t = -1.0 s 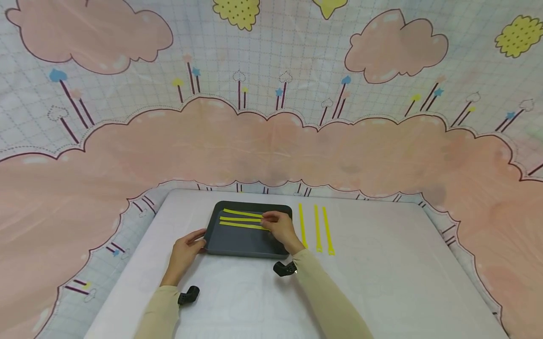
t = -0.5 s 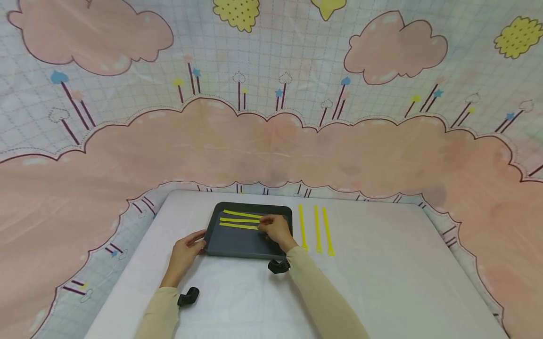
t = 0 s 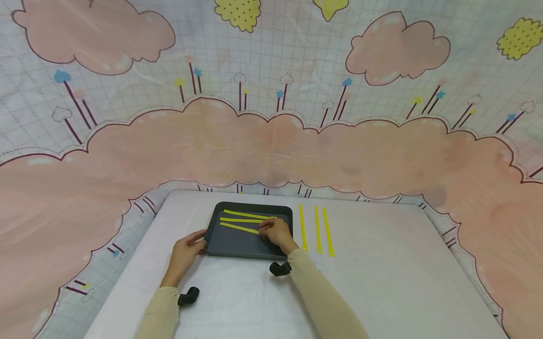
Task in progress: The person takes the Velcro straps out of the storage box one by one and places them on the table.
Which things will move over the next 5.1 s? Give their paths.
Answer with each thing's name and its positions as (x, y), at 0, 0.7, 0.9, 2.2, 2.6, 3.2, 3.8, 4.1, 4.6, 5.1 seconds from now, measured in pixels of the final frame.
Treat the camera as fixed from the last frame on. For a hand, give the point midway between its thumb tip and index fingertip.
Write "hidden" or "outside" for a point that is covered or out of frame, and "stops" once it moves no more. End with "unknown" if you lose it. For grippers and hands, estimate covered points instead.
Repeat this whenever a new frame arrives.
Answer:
yellow Velcro strap: (246, 230) (246, 230) (246, 230) (254, 235) (261, 233) (269, 225) (290, 220) (303, 221) (320, 221) (334, 223)
right hand: (253, 229) (254, 232) (254, 233) (254, 236) (258, 233) (269, 230) (289, 226) (301, 225) (316, 225) (330, 226)

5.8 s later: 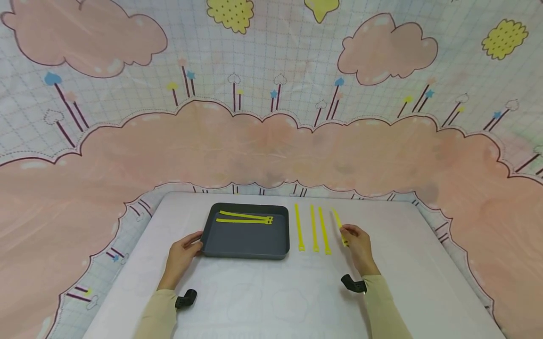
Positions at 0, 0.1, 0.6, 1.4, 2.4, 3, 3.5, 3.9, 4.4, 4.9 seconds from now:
right hand: (335, 227) (336, 228) (334, 235) (337, 238) (332, 224) (313, 214) (292, 210) (274, 216) (259, 219) (251, 216)

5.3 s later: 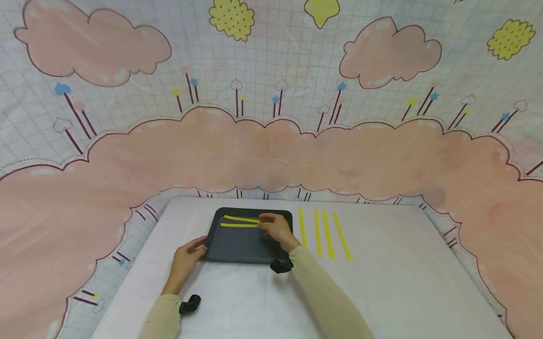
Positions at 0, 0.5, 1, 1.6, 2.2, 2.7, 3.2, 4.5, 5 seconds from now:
yellow Velcro strap: (248, 226) (248, 226) (245, 229) (245, 230) (246, 231) (248, 230) (250, 226) (253, 214) (254, 215)
right hand: (252, 221) (250, 222) (250, 227) (251, 229) (254, 233) (254, 233) (256, 231) (257, 227) (253, 225)

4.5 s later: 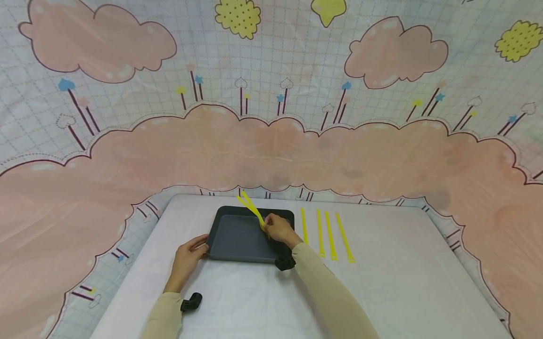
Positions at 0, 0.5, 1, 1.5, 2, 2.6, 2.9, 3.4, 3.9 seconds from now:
yellow Velcro strap: (257, 213) (257, 214) (256, 216) (257, 217) (254, 219) (255, 233) (252, 236) (250, 244) (252, 241)
yellow Velcro strap: (255, 213) (256, 214) (254, 215) (255, 216) (253, 219) (254, 234) (251, 238) (249, 246) (252, 243)
right hand: (259, 226) (255, 225) (255, 226) (253, 224) (258, 229) (257, 234) (253, 236) (255, 243) (256, 244)

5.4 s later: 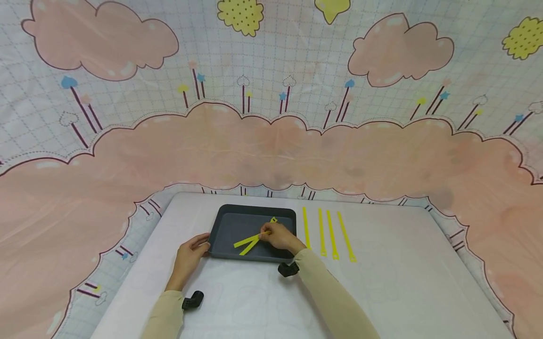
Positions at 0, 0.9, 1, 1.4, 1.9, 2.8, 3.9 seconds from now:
yellow Velcro strap: (257, 236) (257, 233) (258, 230) (258, 227) (259, 227) (269, 228) (285, 222)
yellow Velcro strap: (257, 239) (257, 235) (257, 232) (257, 230) (246, 229) stops
right hand: (255, 237) (254, 233) (254, 231) (253, 228) (254, 227) (259, 222) (277, 214)

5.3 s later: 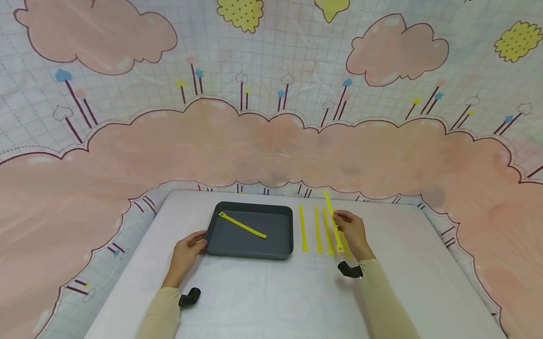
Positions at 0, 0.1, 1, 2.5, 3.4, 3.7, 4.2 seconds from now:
yellow Velcro strap: (333, 221) (337, 223) (354, 231) stops
right hand: (327, 214) (331, 216) (350, 223) (331, 206) (290, 207) (273, 211) (256, 217)

